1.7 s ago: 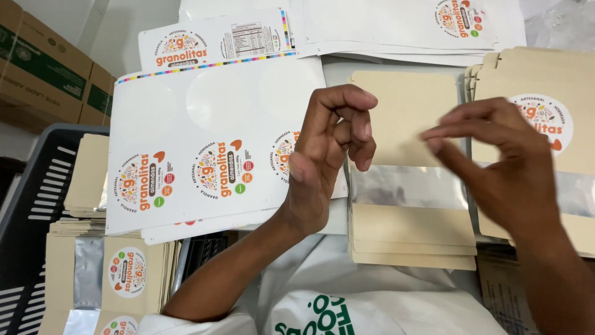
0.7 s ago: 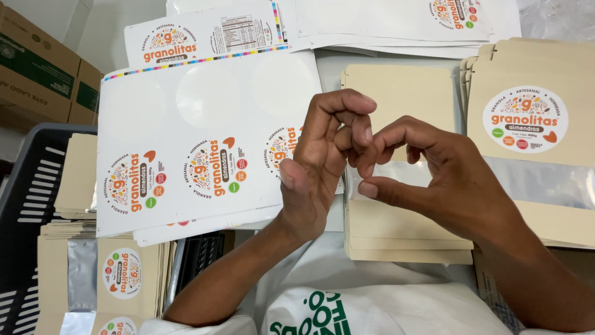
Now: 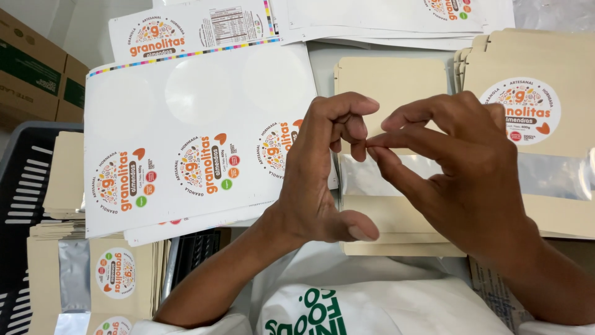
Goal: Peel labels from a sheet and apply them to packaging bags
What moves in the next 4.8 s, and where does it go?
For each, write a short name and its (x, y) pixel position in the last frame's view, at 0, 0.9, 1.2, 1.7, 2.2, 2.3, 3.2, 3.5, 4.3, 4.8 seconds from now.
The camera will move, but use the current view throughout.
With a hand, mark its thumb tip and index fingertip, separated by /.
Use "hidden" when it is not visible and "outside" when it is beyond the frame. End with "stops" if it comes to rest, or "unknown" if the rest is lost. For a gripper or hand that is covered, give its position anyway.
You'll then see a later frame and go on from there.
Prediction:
round granolitas label: (282, 149) (282, 149) (282, 149) (282, 149) (282, 149) (282, 149) (275, 147) (218, 97) (399, 135) (388, 117)
left hand: (367, 235)/(369, 107) (244, 122)/(343, 83) (242, 120)/(348, 84) (243, 145)/(357, 97) (335, 199)/(333, 144) (327, 200)/(324, 155) (291, 154)/(296, 154) (176, 66)/(176, 69) (353, 119)/(344, 126) (348, 103)/(344, 108)
right hand: (376, 148)/(380, 144) (417, 138)/(415, 165) (385, 144)/(379, 129) (368, 161)/(357, 178) (402, 126)/(393, 126) (400, 128)/(392, 129) (321, 169)/(317, 171) (319, 170)/(336, 181) (426, 122)/(428, 133) (417, 107)/(426, 118)

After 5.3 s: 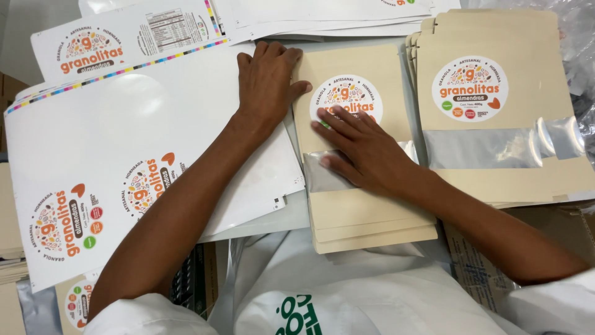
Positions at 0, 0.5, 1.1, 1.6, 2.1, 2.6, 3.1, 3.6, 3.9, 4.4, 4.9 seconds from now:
white label backing sheet: (144, 158) (144, 158) (152, 167) (184, 119) (181, 108) (165, 89) stops
round granolitas label: (346, 108) (387, 75) (447, 84) stops
round granolitas label: (153, 188) (153, 188) (188, 154) (206, 137) (183, 118) (234, 50) (351, 120) (343, 115) (341, 116) (341, 110) (341, 110)
kraft pouch with window: (358, 135) (399, 105) (459, 115) stops
left hand: (308, 86)/(298, 58) (302, 138)/(275, 72) (257, 158)/(236, 172) (245, 144)/(235, 132) (179, 118)/(185, 118) (187, 94)/(178, 78) (310, 99)/(314, 122) (311, 96)/(304, 103) (304, 90)/(297, 74) (301, 87)/(295, 70) (302, 87)/(300, 64)
right hand: (325, 159)/(314, 124) (451, 93)/(467, 91) (314, 197)/(298, 166) (255, 121)/(253, 125) (247, 108)/(249, 112) (320, 24)/(290, 100) (375, 102)/(378, 111) (370, 89)/(381, 100) (367, 92)/(382, 97) (312, 159)/(308, 105) (325, 193)/(319, 140)

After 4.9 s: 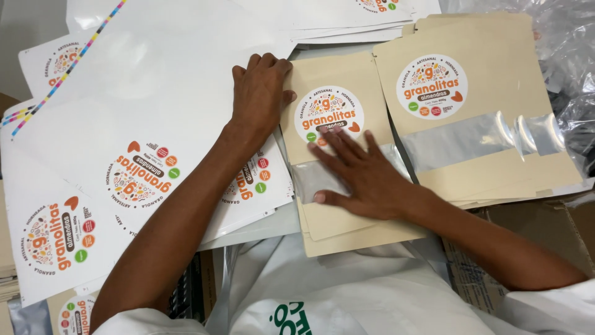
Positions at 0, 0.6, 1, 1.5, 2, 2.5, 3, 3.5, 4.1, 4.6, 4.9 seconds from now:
white label backing sheet: (156, 100) (150, 99) (159, 98) (160, 96) (272, 69) (309, 39) (317, 2) (329, 13) stops
round granolitas label: (329, 117) (415, 65) (444, 77) stops
round granolitas label: (142, 175) (142, 175) (142, 175) (142, 175) (142, 175) (241, 125) (97, 12) (345, 94) (334, 111) (327, 114) (329, 108)
kraft pouch with window: (342, 144) (422, 94) (444, 103) (464, 106) stops
left hand: (291, 94)/(288, 72) (268, 113)/(243, 56) (251, 123)/(220, 93) (244, 73)/(247, 86) (285, 127)/(261, 102) (259, 137)/(266, 132) (129, 19)/outside (288, 110)/(266, 99) (302, 99)/(295, 100) (296, 86)/(281, 68) (292, 80)/(280, 64)
right hand: (317, 197)/(309, 146) (466, 88)/(480, 88) (392, 143)/(402, 85) (366, 134)/(364, 104) (299, 118)/(295, 120) (289, 123)/(289, 113) (313, 7)/(311, 54) (387, 83)/(384, 101) (368, 105)/(373, 118) (316, 132)/(317, 91) (355, 148)/(368, 114)

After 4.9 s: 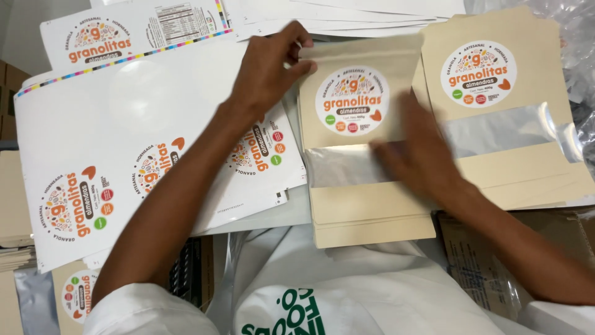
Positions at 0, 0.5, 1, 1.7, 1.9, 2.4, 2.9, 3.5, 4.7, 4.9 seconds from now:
white label backing sheet: (158, 144) (154, 146) (159, 148) (165, 145) (173, 139) (143, 152) (143, 152) (143, 152) (156, 155) (188, 111)
round granolitas label: (351, 100) (456, 82) (459, 82) (459, 82) (459, 82) (459, 82) (459, 82) (459, 82) hidden hidden
round granolitas label: (256, 147) (256, 147) (253, 147) (191, 125) (111, 50) (365, 103) (356, 104) (471, 94) stops
kraft pouch with window: (363, 128) (467, 111) (468, 112) (468, 112) (468, 112) (468, 112) (468, 112) (468, 112) hidden hidden
kraft pouch with window: hidden (359, 135) (359, 135) (359, 135) (359, 135) (359, 135) (359, 135) (359, 134) (482, 124) (482, 124)
left hand: (315, 69)/(306, 51) (299, 181)/(284, 152) (288, 166)/(283, 152) (156, 94)/(163, 110) (95, 35)/(108, 44) (311, 112)/(285, 82) (325, 86)/(318, 90) (316, 75)/(302, 52) (308, 128)/(282, 119) (355, 65)/(317, 51)
right hand: (374, 143)/(391, 109) (530, 85)/(559, 63) (290, 148)/(289, 154) (288, 153)/(307, 165) (304, 140)/(302, 149) (394, 84)/(398, 103) (380, 84)/(390, 98) (335, 167)/(322, 128) (338, 139)/(330, 111) (285, 165)/(288, 175)

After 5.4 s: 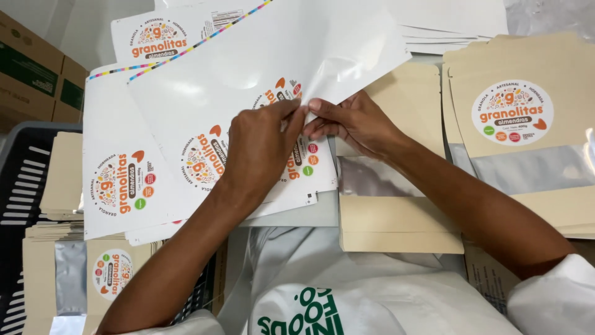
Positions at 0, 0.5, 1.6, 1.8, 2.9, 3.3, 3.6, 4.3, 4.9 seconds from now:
white label backing sheet: (270, 88) (238, 54) (215, 63) (215, 63) (215, 63) (220, 56) (337, 50) (402, 27) (434, 14)
round granolitas label: (279, 102) (106, 30) (391, 116) (387, 116) (445, 86) (538, 86) stops
round granolitas label: (206, 158) (206, 158) (206, 158) (206, 158) (206, 158) (206, 158) (206, 158) (320, 75) (336, 52)
kraft pouch with window: (396, 149) (396, 149) (396, 149) (396, 149) (453, 115) (553, 115) stops
left hand: (306, 113)/(302, 108) (52, 8)/(61, 21) (356, 96)/(346, 106) (354, 102)/(347, 102) (358, 53)/(350, 31) (318, 45)/(306, 54) (444, 27)/(431, 26) (335, 78)/(337, 77) (343, 61)/(346, 62)
right hand: (312, 107)/(307, 106) (297, 81)/(303, 102) (415, 108)/(421, 132) (409, 109)/(418, 128) (489, 118)/(507, 114) (487, 110)/(495, 92) (351, 111)/(334, 119) (359, 89)/(352, 90) (379, 81)/(370, 79)

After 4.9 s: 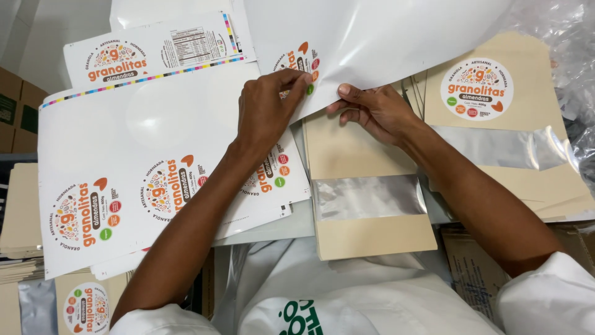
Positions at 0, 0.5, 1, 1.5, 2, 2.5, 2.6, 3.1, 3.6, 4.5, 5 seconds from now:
white label backing sheet: (167, 163) (167, 163) (167, 163) (167, 163) (167, 163) (167, 163) (167, 163) (167, 163) (176, 161) (168, 177) (168, 177)
round granolitas label: (296, 70) (301, 67) (294, 27) (371, 106) (355, 138) (353, 137) (353, 137) (409, 96) (459, 94) stops
round granolitas label: (267, 169) (267, 169) (267, 169) (267, 169) (267, 169) (267, 169) (267, 169) (267, 169) (267, 169) (279, 87) (361, 136)
kraft pouch with window: (367, 167) (367, 167) (367, 167) (367, 167) (367, 167) (367, 167) (365, 164) (423, 127) (468, 123) stops
left hand: (304, 77)/(308, 77) (293, 67)/(298, 70) (263, 56)/(251, 22) (343, 98)/(326, 105) (326, 119)/(318, 126) (319, 109)/(318, 93) (319, 114)/(317, 93) (309, 157)/(296, 100) (300, 201)/(299, 192) (249, 127)/(242, 102) (336, 119)/(320, 132)
right hand: (343, 92)/(334, 90) (346, 86)/(345, 98) (358, 8)/(329, 72) (405, 84)/(399, 104) (380, 124)/(389, 136) (334, 176)/(318, 144) (345, 195)/(328, 161) (474, 124)/(485, 118) (309, 179)/(302, 186) (371, 93)/(328, 140) (388, 114)/(386, 130)

